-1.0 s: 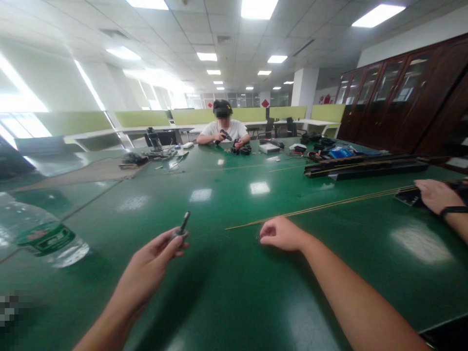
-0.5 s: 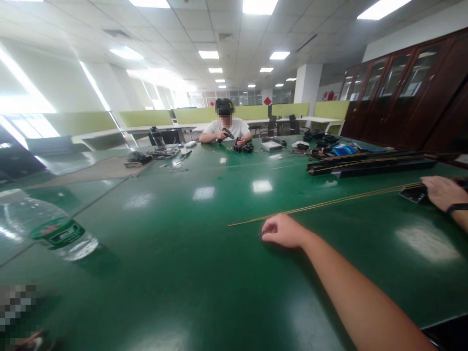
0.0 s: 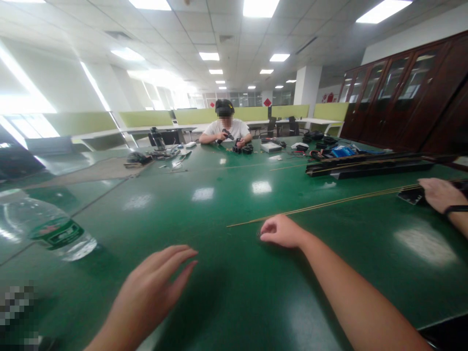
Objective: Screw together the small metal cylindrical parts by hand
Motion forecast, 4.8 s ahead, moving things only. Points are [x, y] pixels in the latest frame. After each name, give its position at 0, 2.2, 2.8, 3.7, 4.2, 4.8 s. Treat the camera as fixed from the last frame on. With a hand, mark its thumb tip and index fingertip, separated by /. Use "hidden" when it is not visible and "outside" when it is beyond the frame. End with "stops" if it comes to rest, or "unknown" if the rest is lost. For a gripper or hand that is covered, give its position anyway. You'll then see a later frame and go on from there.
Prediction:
right hand: [263, 240]/[262, 237] [258, 243]/[258, 239] [248, 246]/[245, 238] [249, 242]/[246, 235] stops

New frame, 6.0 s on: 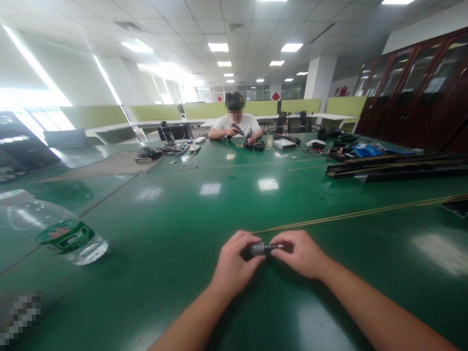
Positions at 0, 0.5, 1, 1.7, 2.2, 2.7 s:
small metal cylindrical part with shaft: [260, 249] [258, 248] [255, 245] [223, 222] hidden hidden
left hand: [261, 255]/[261, 244] [259, 255]/[259, 243] [257, 253]/[258, 240] [228, 225]/[228, 220] unknown
right hand: [274, 252]/[270, 249] [276, 250]/[272, 247] [278, 247]/[274, 245] [284, 240]/[281, 240] [279, 248]/[277, 247] [277, 252]/[277, 251]

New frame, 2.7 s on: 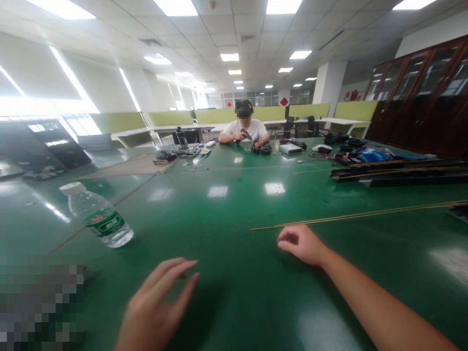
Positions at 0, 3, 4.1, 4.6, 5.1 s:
small metal cylindrical part with shaft: hidden [176, 254] [256, 239] [257, 240] [260, 244]
right hand: [279, 245]/[279, 245] [278, 253]/[276, 250] [276, 255]/[276, 252] stops

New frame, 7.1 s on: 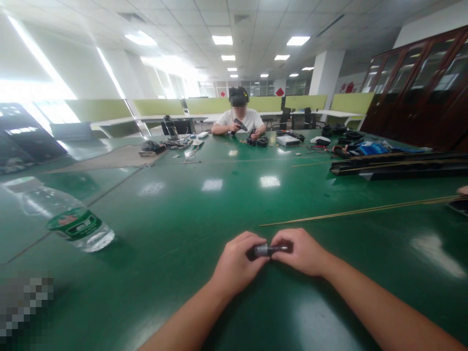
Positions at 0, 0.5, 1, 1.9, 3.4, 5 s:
small metal cylindrical part with shaft: [263, 251] [261, 249] [260, 246] [256, 243] hidden hidden
left hand: [265, 257]/[268, 247] [265, 255]/[267, 245] [262, 252]/[264, 242] [258, 249]/[258, 238] [212, 277]/[216, 258] unknown
right hand: [275, 256]/[272, 252] [276, 253]/[273, 251] [277, 250]/[275, 248] [281, 245]/[279, 243] [281, 249]/[282, 249] [277, 255]/[276, 252]

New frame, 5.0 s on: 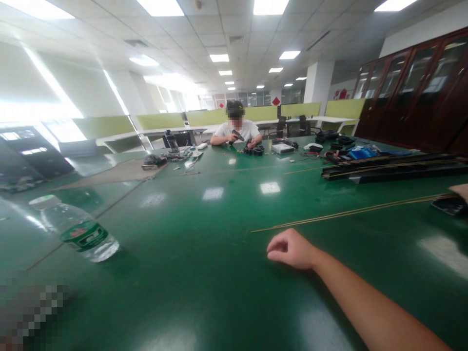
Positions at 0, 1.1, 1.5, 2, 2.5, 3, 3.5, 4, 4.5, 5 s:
small metal cylindrical part with shaft: hidden [171, 267] [250, 240] [253, 240] [254, 237] [252, 238] [249, 239] [252, 241] stops
right hand: [268, 257]/[268, 255] [269, 258]/[268, 255] [266, 254]/[268, 254] [253, 260]/[265, 257] [258, 257]/[266, 255] [259, 257]/[261, 249] [265, 249]/[258, 239] [263, 247]/[257, 239] [261, 246]/[258, 241] [261, 244]/[260, 242]

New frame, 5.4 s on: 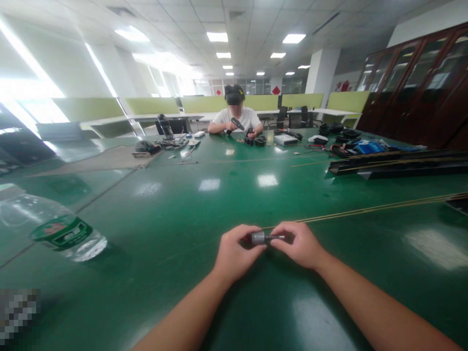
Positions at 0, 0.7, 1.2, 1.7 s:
right hand: [273, 242]/[271, 239] [275, 239]/[274, 238] [276, 234]/[276, 237] [277, 233]/[278, 236]

